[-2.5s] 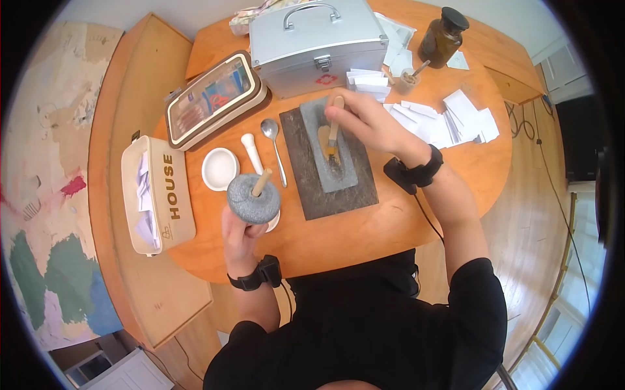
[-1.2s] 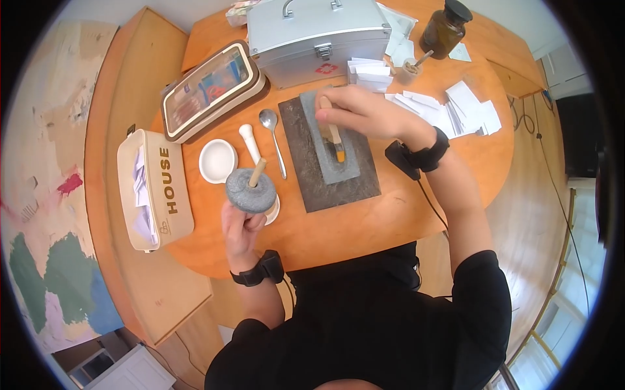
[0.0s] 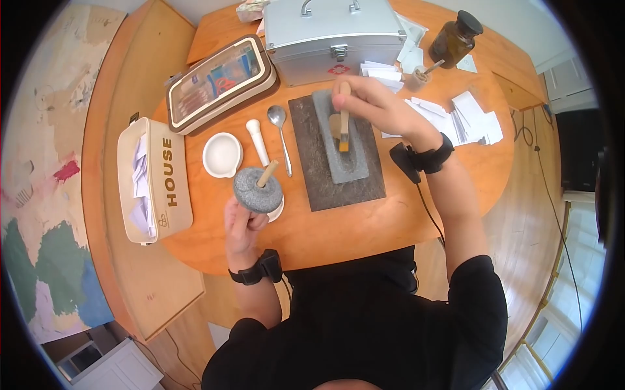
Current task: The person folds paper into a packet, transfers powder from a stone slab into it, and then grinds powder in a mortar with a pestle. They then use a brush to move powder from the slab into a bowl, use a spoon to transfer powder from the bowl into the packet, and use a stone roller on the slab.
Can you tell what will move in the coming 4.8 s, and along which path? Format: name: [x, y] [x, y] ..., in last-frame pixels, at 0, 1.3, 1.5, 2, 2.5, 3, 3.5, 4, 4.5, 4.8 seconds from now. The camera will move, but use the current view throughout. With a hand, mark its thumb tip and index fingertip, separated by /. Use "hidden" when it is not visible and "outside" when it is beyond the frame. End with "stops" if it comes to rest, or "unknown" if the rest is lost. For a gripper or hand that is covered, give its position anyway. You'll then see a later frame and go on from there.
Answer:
small wooden-handled brush: [345, 119] [341, 113] [343, 104] [336, 119] [340, 110] [347, 111] [346, 99] [355, 102] [369, 116] [384, 114]
right hand: [334, 99]/[346, 109] [339, 115]/[345, 111] [340, 107]/[343, 105] [339, 113]/[341, 112] [342, 115]/[343, 113] [353, 103]/[354, 104] [343, 80]/[350, 94] [358, 88]/[360, 93] [384, 103]/[380, 109] [400, 101]/[392, 108]

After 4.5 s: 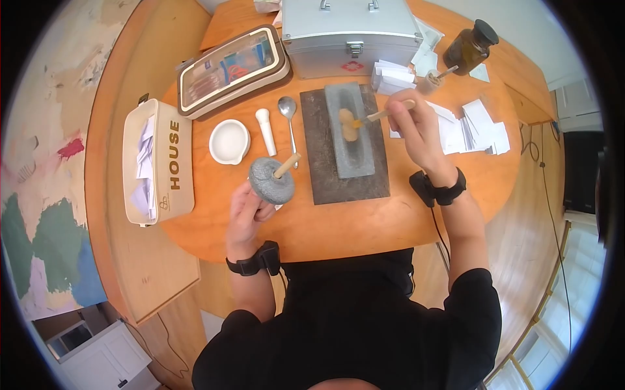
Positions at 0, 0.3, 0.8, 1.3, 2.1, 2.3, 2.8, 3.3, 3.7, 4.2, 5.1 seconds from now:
grey stone roller wheel with wooden axle: [271, 180] [274, 180] [276, 176] [310, 159] [346, 105] [354, 142] [352, 144] [352, 141] [348, 116] [347, 101] [347, 116]
small wooden-handled brush: [381, 114] [395, 113] [429, 146] [404, 162] stops
left hand: [257, 191]/[270, 188] [259, 191]/[271, 188] [262, 185]/[274, 182] [295, 163]/[309, 166] [332, 106]/[329, 109] [336, 139]/[332, 141] [334, 142]/[330, 142] [334, 139]/[331, 139] [333, 117]/[329, 119] [332, 108]/[329, 109] [329, 116]/[328, 117]
right hand: [396, 103]/[392, 108] [413, 102]/[404, 108] [446, 137]/[440, 141] [438, 156]/[439, 144] [363, 104]/[368, 103] [370, 137]/[375, 133] [369, 139]/[375, 136] [371, 137]/[375, 134] [366, 115]/[370, 115] [367, 106]/[368, 104] [365, 114]/[369, 111]

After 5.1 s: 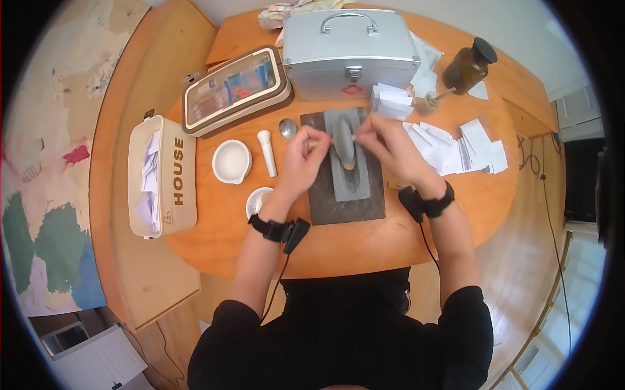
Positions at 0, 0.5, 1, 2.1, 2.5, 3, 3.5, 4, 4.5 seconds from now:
grey stone roller wheel with wooden axle: [344, 141] [344, 144] [346, 150] [344, 140] [351, 170] stops
left hand: [327, 141]/[326, 142] [328, 143]/[327, 145] [330, 151]/[325, 152] [332, 143]/[328, 141] [336, 167]/[332, 169] [335, 173]/[331, 172] [332, 170]/[328, 167] stops
right hand: [361, 141]/[365, 137] [362, 143]/[367, 143] [364, 148]/[368, 145] [362, 140]/[367, 137] [369, 168]/[372, 163] stops

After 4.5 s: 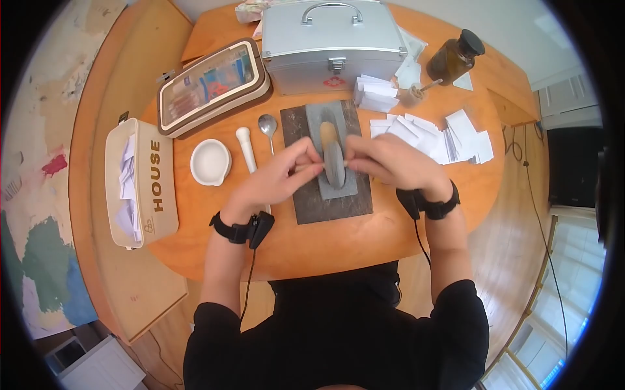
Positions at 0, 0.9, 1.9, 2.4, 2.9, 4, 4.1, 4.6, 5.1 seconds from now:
grey stone roller wheel with wooden axle: [334, 165] [334, 164] [335, 166] [334, 167] [334, 166] [325, 129] [326, 132] [328, 137] [330, 149]
left hand: [318, 165]/[313, 163] [318, 164]/[316, 162] [321, 167]/[316, 164] [318, 167]/[314, 164] [320, 168]/[315, 166] [314, 137]/[310, 138] [314, 143]/[311, 143] [315, 142]/[312, 140] [314, 151]/[312, 148]
right hand: [353, 160]/[358, 156] [353, 162]/[356, 153] [355, 159]/[358, 157] [354, 160]/[357, 158] [353, 159]/[356, 157] [341, 133]/[347, 132] [342, 137]/[348, 136] [345, 141]/[351, 139] [346, 145]/[352, 145]

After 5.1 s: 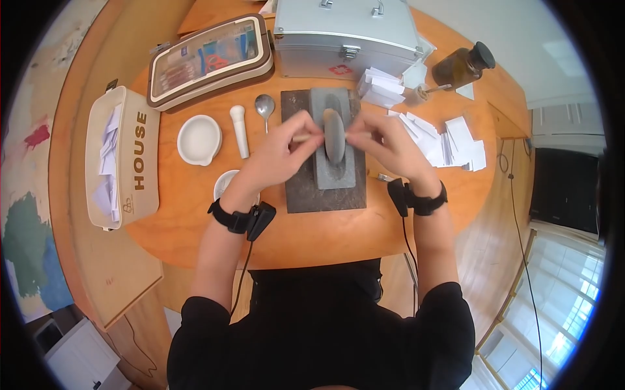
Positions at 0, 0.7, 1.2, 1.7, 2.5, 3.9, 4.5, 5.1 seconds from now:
grey stone roller wheel with wooden axle: [334, 137] [333, 126] [333, 121] [333, 115] [338, 156] [339, 146] [337, 154] [335, 133]
left hand: [316, 138]/[314, 135] [317, 128]/[312, 127] [318, 124]/[314, 122] [319, 121]/[315, 120] [319, 153]/[315, 151] [318, 142]/[314, 140] [314, 148]/[310, 144] [322, 134]/[316, 131]
right hand: [352, 136]/[357, 137] [351, 128]/[354, 128] [353, 124]/[358, 126] [354, 121]/[360, 120] [359, 154]/[364, 149] [358, 147]/[364, 142] [346, 147]/[352, 145] [353, 134]/[356, 132]

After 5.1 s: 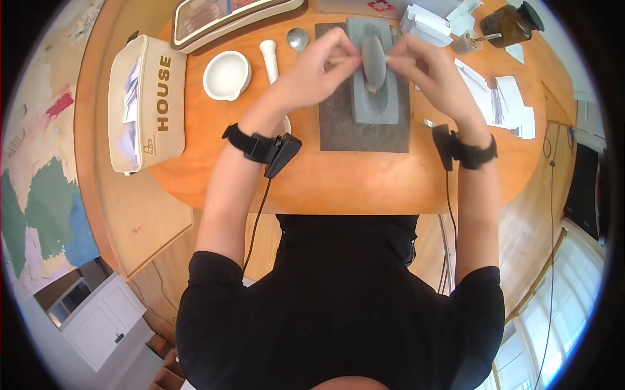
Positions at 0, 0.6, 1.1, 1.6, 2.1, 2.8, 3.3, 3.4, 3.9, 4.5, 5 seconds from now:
grey stone roller wheel with wooden axle: [373, 61] [369, 43] [371, 50] [373, 48] [374, 58] [375, 79] [375, 73] [370, 43] [368, 40] [373, 53] [372, 51]
left hand: [358, 62]/[352, 59] [353, 48]/[349, 46] [355, 53]/[350, 54] [356, 53]/[351, 52] [356, 57]/[350, 56] [355, 76]/[349, 73] [354, 73]/[348, 68] [353, 51]/[348, 47] [352, 46]/[347, 44] [354, 57]/[349, 55] [355, 57]/[349, 54]
right hand: [393, 63]/[397, 63] [389, 52]/[395, 50] [395, 58]/[403, 61] [394, 55]/[400, 57] [395, 62]/[399, 66] [400, 77]/[407, 78] [400, 75]/[408, 73] [394, 52]/[401, 52] [394, 48]/[400, 50] [397, 59]/[402, 60] [393, 58]/[397, 61]

